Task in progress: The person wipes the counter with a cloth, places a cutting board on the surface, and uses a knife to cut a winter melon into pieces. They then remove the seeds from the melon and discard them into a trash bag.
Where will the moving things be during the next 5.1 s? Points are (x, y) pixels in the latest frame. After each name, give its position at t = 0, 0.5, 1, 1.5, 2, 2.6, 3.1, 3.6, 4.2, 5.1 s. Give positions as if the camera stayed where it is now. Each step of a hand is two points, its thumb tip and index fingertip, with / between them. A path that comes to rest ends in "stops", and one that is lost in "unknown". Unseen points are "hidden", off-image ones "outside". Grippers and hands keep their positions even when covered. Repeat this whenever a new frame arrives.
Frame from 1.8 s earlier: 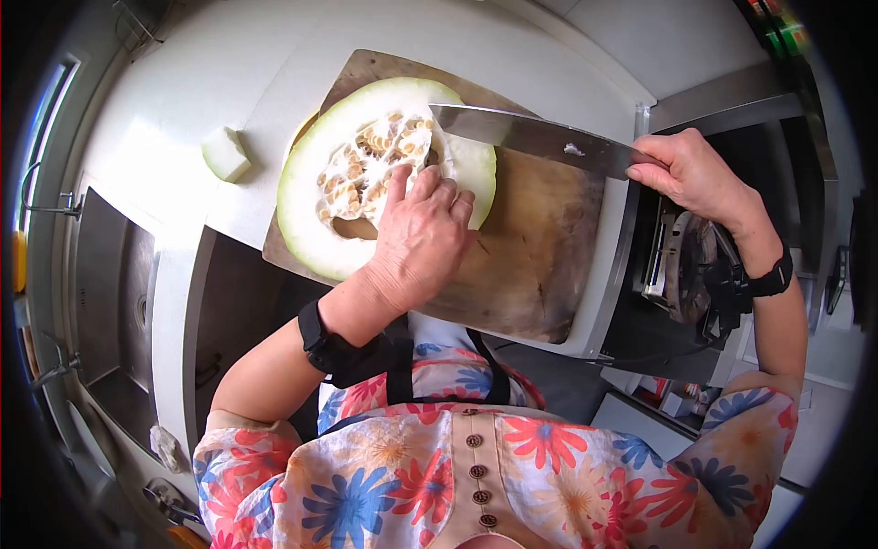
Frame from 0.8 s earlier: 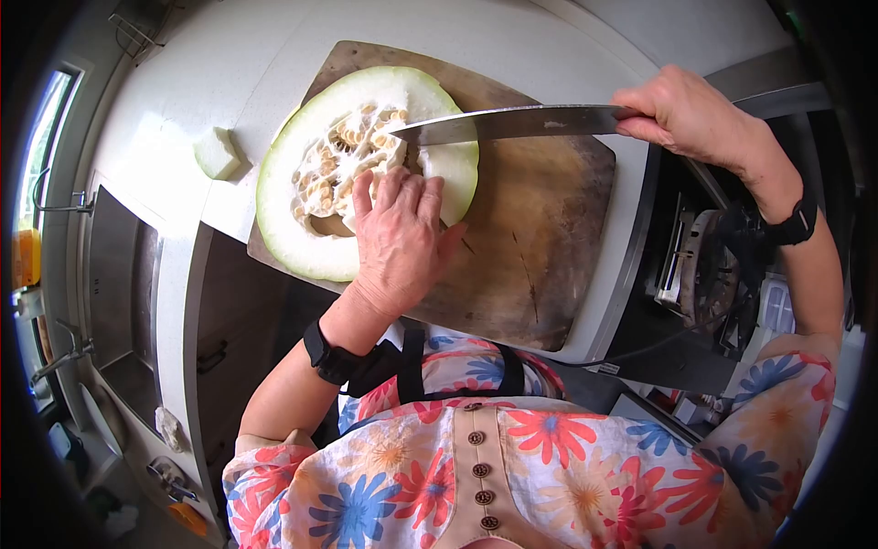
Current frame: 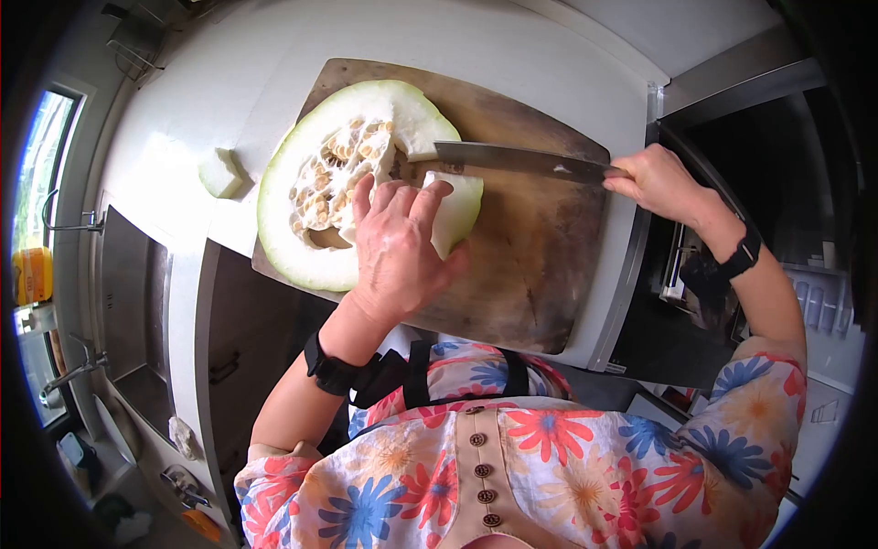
steel cleaver: (535, 162) (549, 193) (550, 168) (483, 60) (392, 52) (446, 83) (561, 176) (549, 256) (553, 253) (544, 259)
large winter melon slice: (346, 172) (346, 172) (346, 172) (339, 177) (342, 180) (358, 171) (420, 165) (410, 166) (411, 169) (412, 149)
winter melon chunk: (456, 206) (266, 97) (267, 121) stops
white melon pith with seeds: (343, 173) (343, 173) (343, 173) (346, 182) (350, 186) (363, 185) (406, 179) (399, 178) stops
left hand: (451, 240)/(443, 185) (254, 100)/(240, 90) (258, 137)/(247, 112) (283, 177)/(272, 146) (279, 287)/(261, 267) (279, 246)/(272, 214) (316, 131)/(313, 95) (446, 292)/(437, 236) (446, 283)/(438, 242) (433, 295)/(431, 250)
right hand: (608, 184)/(623, 182) (615, 233)/(626, 234) (629, 199)/(641, 198) (560, 41)/(575, 36) (466, 44)/(471, 40) (526, 99)/(535, 92) (616, 236)/(629, 250) (620, 329)/(622, 321) (627, 321)/(628, 308) (615, 311)/(629, 312)

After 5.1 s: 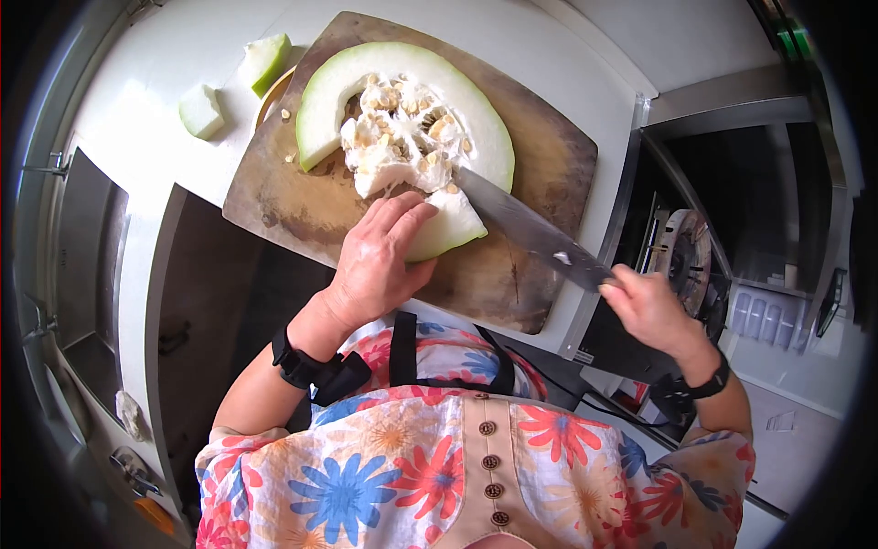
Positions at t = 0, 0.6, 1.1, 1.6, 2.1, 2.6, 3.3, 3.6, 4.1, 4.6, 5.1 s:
steel cleaver: (538, 233) (531, 201) (516, 199) (532, 213) (546, 237) (514, 239) (495, 236) (497, 247) (492, 226) (489, 234) (552, 236)
large winter melon slice: (409, 124) (409, 124) (409, 124) (409, 124) (409, 124) (409, 124) (421, 90) (421, 88) (423, 87) (434, 88) (426, 84)
winter melon chunk: (447, 225) (449, 229) (449, 228) (451, 258) (243, 102) (249, 106) (237, 107) stops
white melon pith with seeds: (401, 135) (401, 135) (401, 135) (401, 135) (401, 135) (401, 135) (414, 129) (410, 126) stops
left hand: (426, 258)/(432, 208) (421, 264)/(421, 223) (423, 263)/(421, 224) (424, 271)/(426, 242) (221, 109)/(216, 101) (270, 120)/(266, 80) (428, 182)/(453, 139) (427, 181)/(448, 145) (426, 181)/(446, 146) (413, 170)/(434, 142) (426, 176)/(449, 141)
right hand: (605, 289)/(617, 291) (641, 216)/(651, 210) (654, 228)/(649, 215) (643, 267)/(664, 267) (579, 331)/(577, 349) (522, 336)/(520, 355) (493, 334)/(497, 348) (489, 346)/(495, 358) (484, 322)/(492, 332) (495, 326)/(508, 337) (599, 321)/(609, 329)

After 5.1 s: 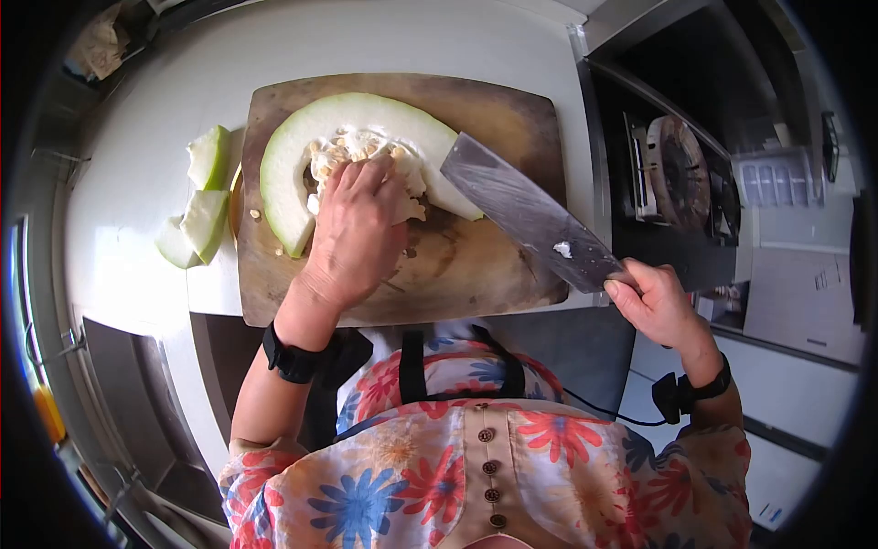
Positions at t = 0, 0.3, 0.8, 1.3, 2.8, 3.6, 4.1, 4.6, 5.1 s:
steel cleaver: (538, 222) (545, 166) (517, 121) (498, 129) (523, 192) (479, 173) (456, 167) (474, 172) (436, 155)
large winter melon slice: (364, 121) (353, 118) (341, 118) stops
winter melon chunk: hidden hidden (457, 181) (458, 183) (178, 185) stops
left hand: (398, 221)/(404, 181) (462, 235)/(456, 198) (474, 222)/(444, 184) (474, 221)/(448, 182) (178, 194)/(162, 183) (398, 200)/(379, 179) (393, 201)/(377, 183) (387, 208)/(370, 190) (389, 205)/(371, 191)
right hand: (609, 287)/(621, 289) (624, 194)/(636, 194) (601, 118)/(605, 109) (571, 120)/(579, 110) (586, 230)/(597, 229) (554, 233)/(564, 233) (532, 211)/(544, 204) (549, 218)/(563, 212) (517, 197)/(532, 191)

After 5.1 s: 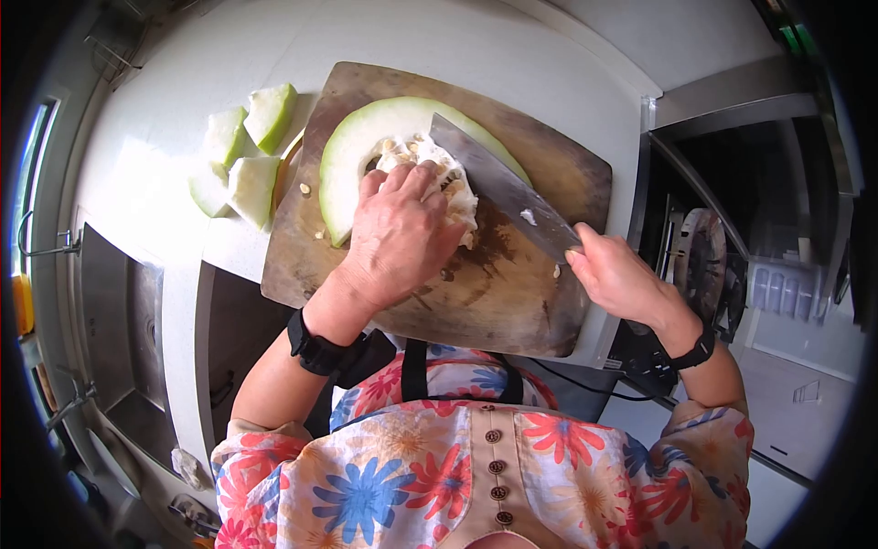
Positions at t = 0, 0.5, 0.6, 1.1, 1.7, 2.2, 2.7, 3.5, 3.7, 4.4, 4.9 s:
steel cleaver: (508, 194) (539, 251) (548, 259) (578, 210) (606, 237) (594, 253) (579, 221) (505, 123) (485, 113) (500, 141) (464, 100)
white melon pith with seeds: (423, 184) (421, 186) (423, 187) (404, 192) (428, 202) (428, 202) (424, 197) (425, 190) (420, 186) (416, 186) (412, 187)
left hand: (453, 228)/(438, 209) (458, 234)/(440, 212) (456, 224)/(442, 203) (336, 185)/(323, 139) (559, 297)/(571, 283) (494, 255)/(507, 238) (465, 208)/(450, 177) (457, 218)/(444, 189) (455, 216)/(443, 188) (454, 219)/(441, 195) (454, 221)/(439, 196)
right hand: (571, 256)/(584, 254) (590, 310)/(605, 310) (597, 321)/(611, 322) (615, 272)/(624, 276) (627, 298)/(630, 306) (619, 314)/(616, 320) (618, 288)/(621, 295) (599, 131)/(627, 143) (578, 112)/(606, 114) (581, 143)/(606, 146) (575, 91)/(594, 80)

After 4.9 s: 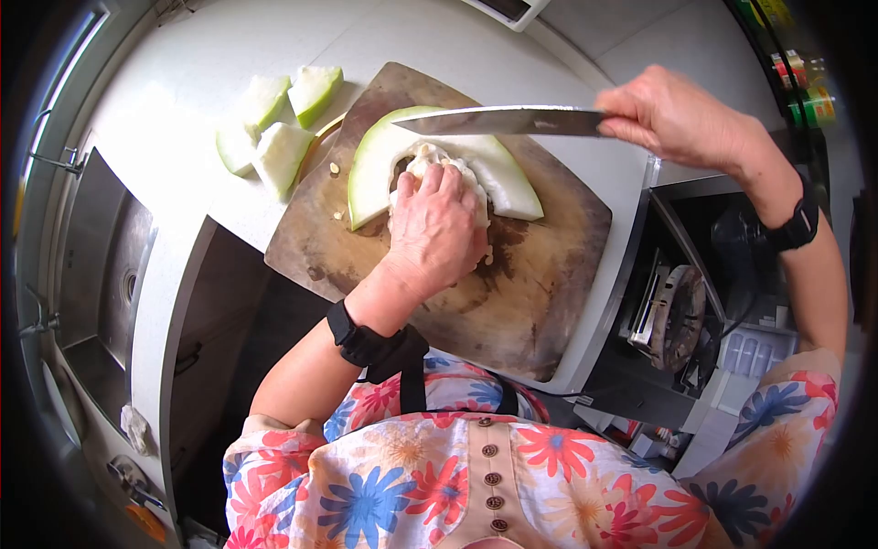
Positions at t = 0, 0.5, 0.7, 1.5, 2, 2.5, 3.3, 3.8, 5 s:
steel cleaver: (510, 121) (476, 105) (472, 118) (571, 211) (587, 275) (576, 260) (557, 281) (557, 281) hidden
white melon pith with seeds: (442, 189) (437, 198) (438, 198) (459, 234) (477, 237) (466, 225) (260, 488) outside outside
left hand: (472, 229)/(464, 203) (473, 232)/(463, 207) (474, 233)/(464, 207) (450, 285)/(482, 196) (457, 280)/(503, 224) (495, 223)/(480, 169) (249, 501)/(237, 458) outside outside
right hand: (608, 131)/(624, 125) (569, 72)/(579, 63) (561, 86)/(570, 79) (634, 268)/(644, 291) (606, 330)/(602, 340) (580, 315)/(574, 322) (542, 327)/(555, 342) (263, 518)/(276, 516) (207, 540)/(202, 529)

